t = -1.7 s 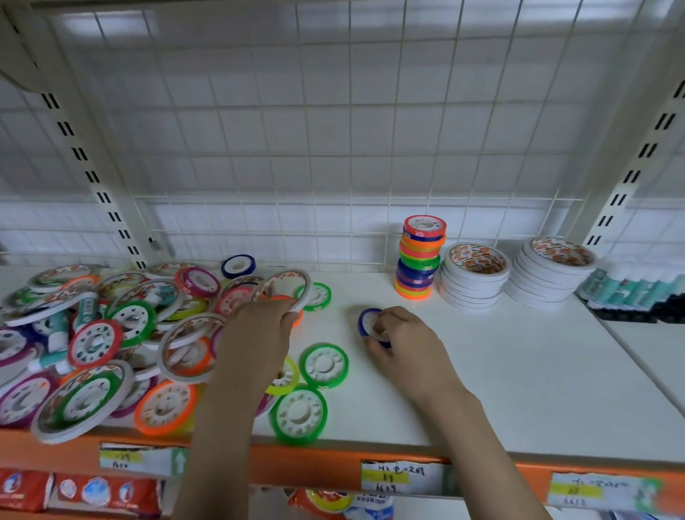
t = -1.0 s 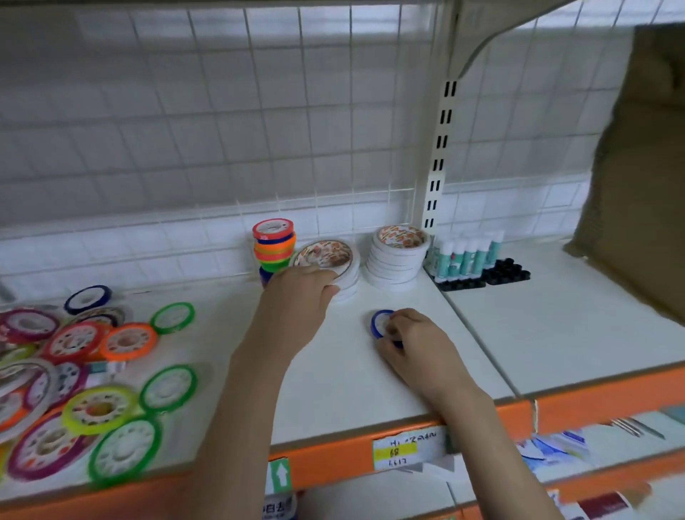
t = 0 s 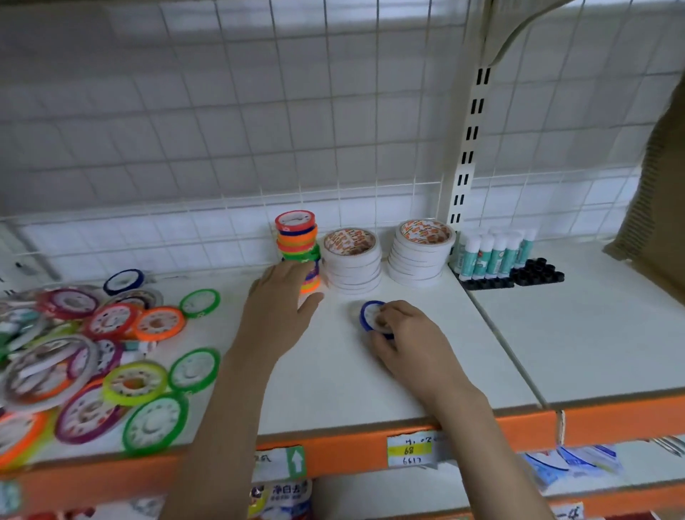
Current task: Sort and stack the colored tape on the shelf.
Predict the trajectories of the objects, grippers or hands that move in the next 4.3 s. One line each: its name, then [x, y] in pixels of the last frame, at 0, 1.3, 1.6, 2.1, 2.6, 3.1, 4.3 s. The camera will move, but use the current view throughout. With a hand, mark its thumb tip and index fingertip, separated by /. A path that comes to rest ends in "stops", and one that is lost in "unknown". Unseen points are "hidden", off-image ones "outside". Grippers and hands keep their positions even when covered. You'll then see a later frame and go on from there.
blue tape roll: [377, 318] [243, 284] [241, 288] [238, 293] stops
bright orange tape roll: [158, 323] [158, 323] [158, 323] [158, 323] [158, 323] [167, 324] [256, 281]
green tape roll: [199, 302] [199, 302] [199, 302] [199, 302] [205, 298] [231, 320] [301, 311]
left hand: [317, 295]/[308, 266] [160, 336]/[167, 317] [159, 336]/[165, 317] [141, 321]/[151, 324] [113, 332]/[121, 328] [175, 332]/[170, 318] [254, 285]/[248, 276]
right hand: [374, 326]/[380, 322] [251, 288]/[260, 287] [247, 295]/[251, 284] [213, 309]/[212, 297] [208, 311]/[210, 301] [229, 338]/[236, 319] [303, 326]/[304, 309]

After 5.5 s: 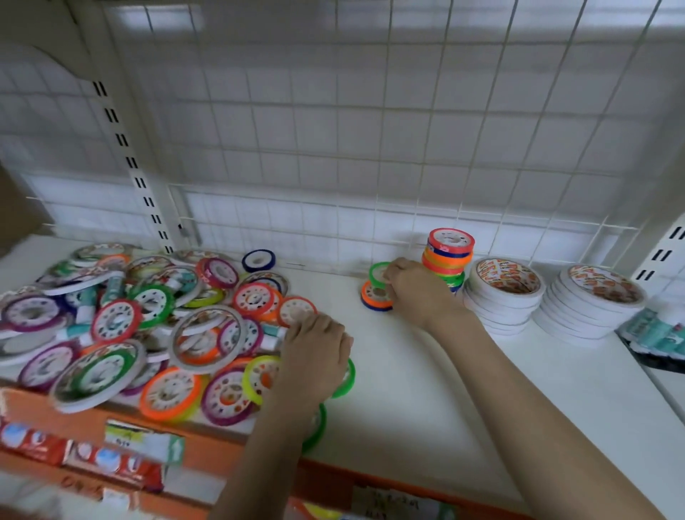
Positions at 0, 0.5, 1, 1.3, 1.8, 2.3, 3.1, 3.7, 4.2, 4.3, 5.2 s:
green tape roll: [383, 274] [376, 289] stops
green tape roll: [342, 376] [342, 376] [342, 376] [342, 376] [342, 376] [342, 376] [345, 340] [378, 282] [378, 286] stops
pale orange tape roll: [296, 312] [296, 312] [296, 312] [299, 314] [302, 317] [303, 307] [259, 320] [245, 305] [284, 292] [302, 285] [384, 283]
left hand: [348, 330]/[343, 326] [346, 331]/[341, 322] [348, 326]/[344, 317] [319, 310]/[317, 310] [313, 324]/[297, 320] [304, 309]/[300, 305] [259, 340]/[260, 324] [248, 323]/[247, 310] [278, 305]/[278, 300] [297, 300]/[295, 293] [377, 284]/[382, 276]
right hand: [396, 285]/[392, 272] [387, 298]/[383, 285] [382, 307]/[378, 280] [382, 334]/[376, 315] [362, 364]/[356, 333] [362, 379]/[359, 348] [346, 359]/[348, 344] [381, 289]/[383, 282] [388, 301]/[385, 281] [395, 313]/[393, 300] [431, 370]/[437, 378]

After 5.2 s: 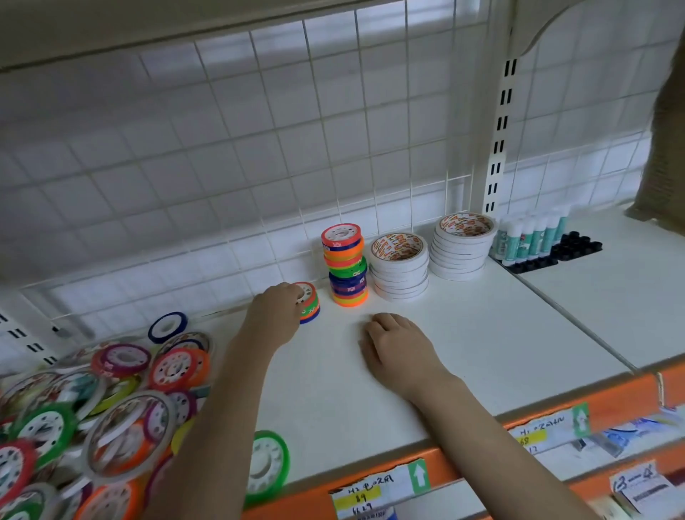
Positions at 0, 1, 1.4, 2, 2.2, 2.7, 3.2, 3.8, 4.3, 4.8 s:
green tape roll: [262, 465] [262, 465] [262, 465] [258, 454] [266, 435] [302, 297] [298, 287] [306, 292] stops
yellow tape roll: [183, 434] [183, 434] [188, 451] [165, 430] [176, 420] [199, 382] [197, 380] [258, 319] [301, 283] [301, 284]
left hand: [295, 299]/[298, 289] [215, 412]/[209, 404] [213, 432]/[211, 413] [196, 417]/[193, 396] [202, 409]/[198, 389] [218, 381]/[211, 368] [214, 384]/[205, 373] [268, 322]/[258, 311] [302, 289]/[294, 280] [305, 289]/[294, 278]
right hand: [368, 353]/[377, 358] [286, 407]/[279, 383] [260, 432]/[256, 415] [221, 500]/[250, 452] [241, 472]/[262, 449] [303, 317]/[303, 303] [307, 292]/[303, 286] [333, 314]/[331, 306] [363, 335]/[372, 330] [369, 342]/[379, 349]

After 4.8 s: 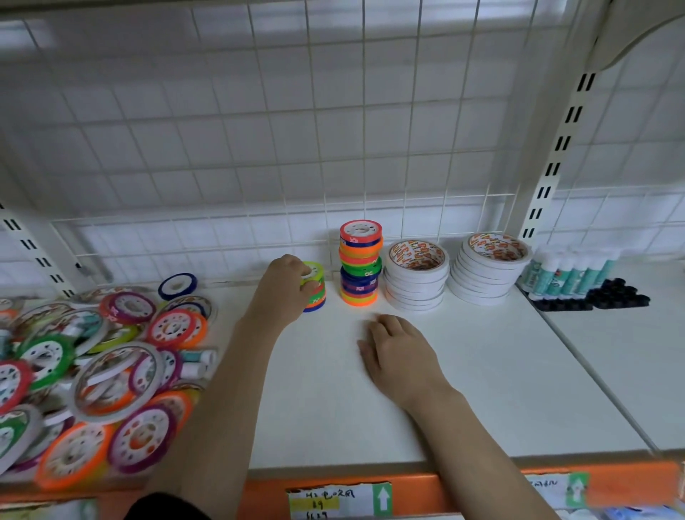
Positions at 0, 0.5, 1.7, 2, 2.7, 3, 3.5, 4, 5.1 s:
yellow tape roll: [309, 272] [297, 280] [306, 271] [306, 274] stops
thin white tape ring: [116, 382] [116, 382] [116, 382] [116, 382] [116, 382] [116, 382] [124, 379] [77, 367] [138, 318]
coral red tape roll: [172, 327] [172, 327] [172, 327] [172, 327] [172, 327] [172, 327] [172, 327] [171, 324] [221, 345]
left hand: [313, 278]/[305, 265] [316, 329]/[306, 296] [298, 279]/[305, 263] [309, 289]/[309, 270] [177, 350]/[169, 322] [114, 354]/[113, 320] [113, 343]/[127, 332] [56, 332]/[69, 322] [136, 310]/[140, 329]
right hand: [365, 347]/[375, 356] [369, 348]/[377, 356] [369, 350]/[376, 359] [368, 349]/[377, 358] [229, 362]/[232, 330] [193, 363]/[197, 335] [187, 368]/[196, 348] [178, 344]/[168, 320] [213, 360]/[226, 349]

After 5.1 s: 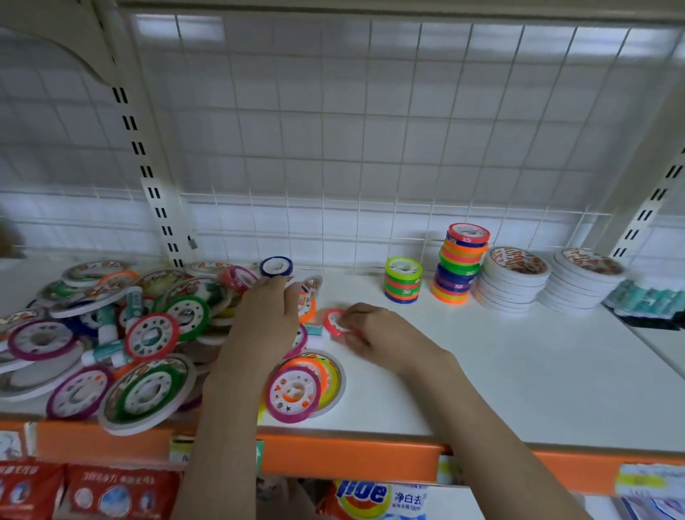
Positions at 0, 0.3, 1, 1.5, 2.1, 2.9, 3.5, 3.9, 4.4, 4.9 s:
thin white tape ring: [294, 285] [308, 272] [310, 260] [383, 274] [517, 289] [526, 257] [520, 257] stops
coral red tape roll: [339, 323] [384, 262] [400, 265] stops
left hand: [293, 278]/[289, 296] [306, 268]/[305, 263] [324, 275]/[323, 259] [402, 299]/[397, 289] [536, 321]/[525, 311] [543, 275]/[531, 263] [523, 304]/[511, 256] [463, 337]/[445, 309] [341, 329]/[325, 299] [292, 336]/[284, 311]
right hand: [337, 335]/[340, 327] [386, 276]/[385, 262] [410, 270]/[406, 264] [457, 301]/[449, 283] [588, 331]/[585, 328] [570, 371]/[586, 356] [587, 347]/[587, 351] [524, 328]/[510, 317] [385, 361]/[385, 357] [343, 356]/[347, 333]

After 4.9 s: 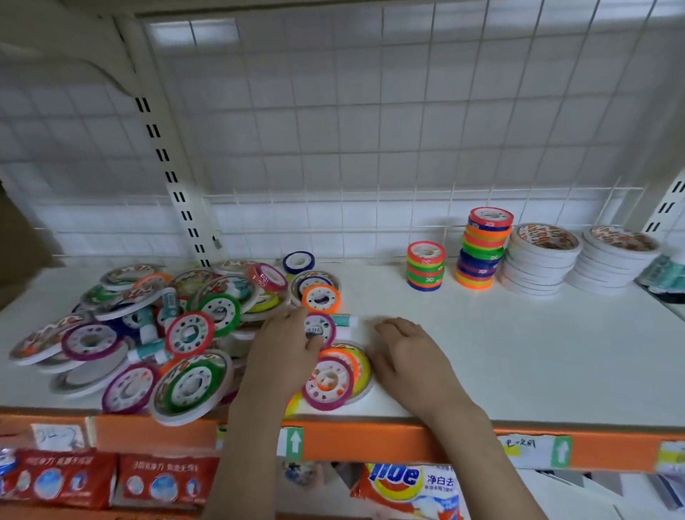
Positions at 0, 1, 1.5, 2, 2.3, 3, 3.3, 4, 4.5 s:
purple tape roll: [327, 382] [329, 376] [360, 330] [428, 245] [423, 245] [426, 251] stops
purple tape roll: [317, 329] [288, 311] [293, 293] [306, 281] [298, 285] [384, 260] [430, 235] [438, 243] [432, 243]
left hand: [321, 329]/[311, 305] [281, 303]/[286, 284] [298, 294]/[298, 272] [314, 292]/[313, 271] [303, 295]/[304, 281] [385, 274]/[389, 261] [427, 242]/[430, 238] [434, 254]/[436, 234] [351, 304]/[345, 288]
right hand: [372, 346]/[374, 324] [327, 405]/[321, 358] [363, 349]/[356, 328] [436, 256]/[432, 247] [429, 251]/[427, 243] [465, 304]/[468, 296] [482, 319]/[489, 308] [484, 317]/[488, 308] [436, 316]/[440, 304]

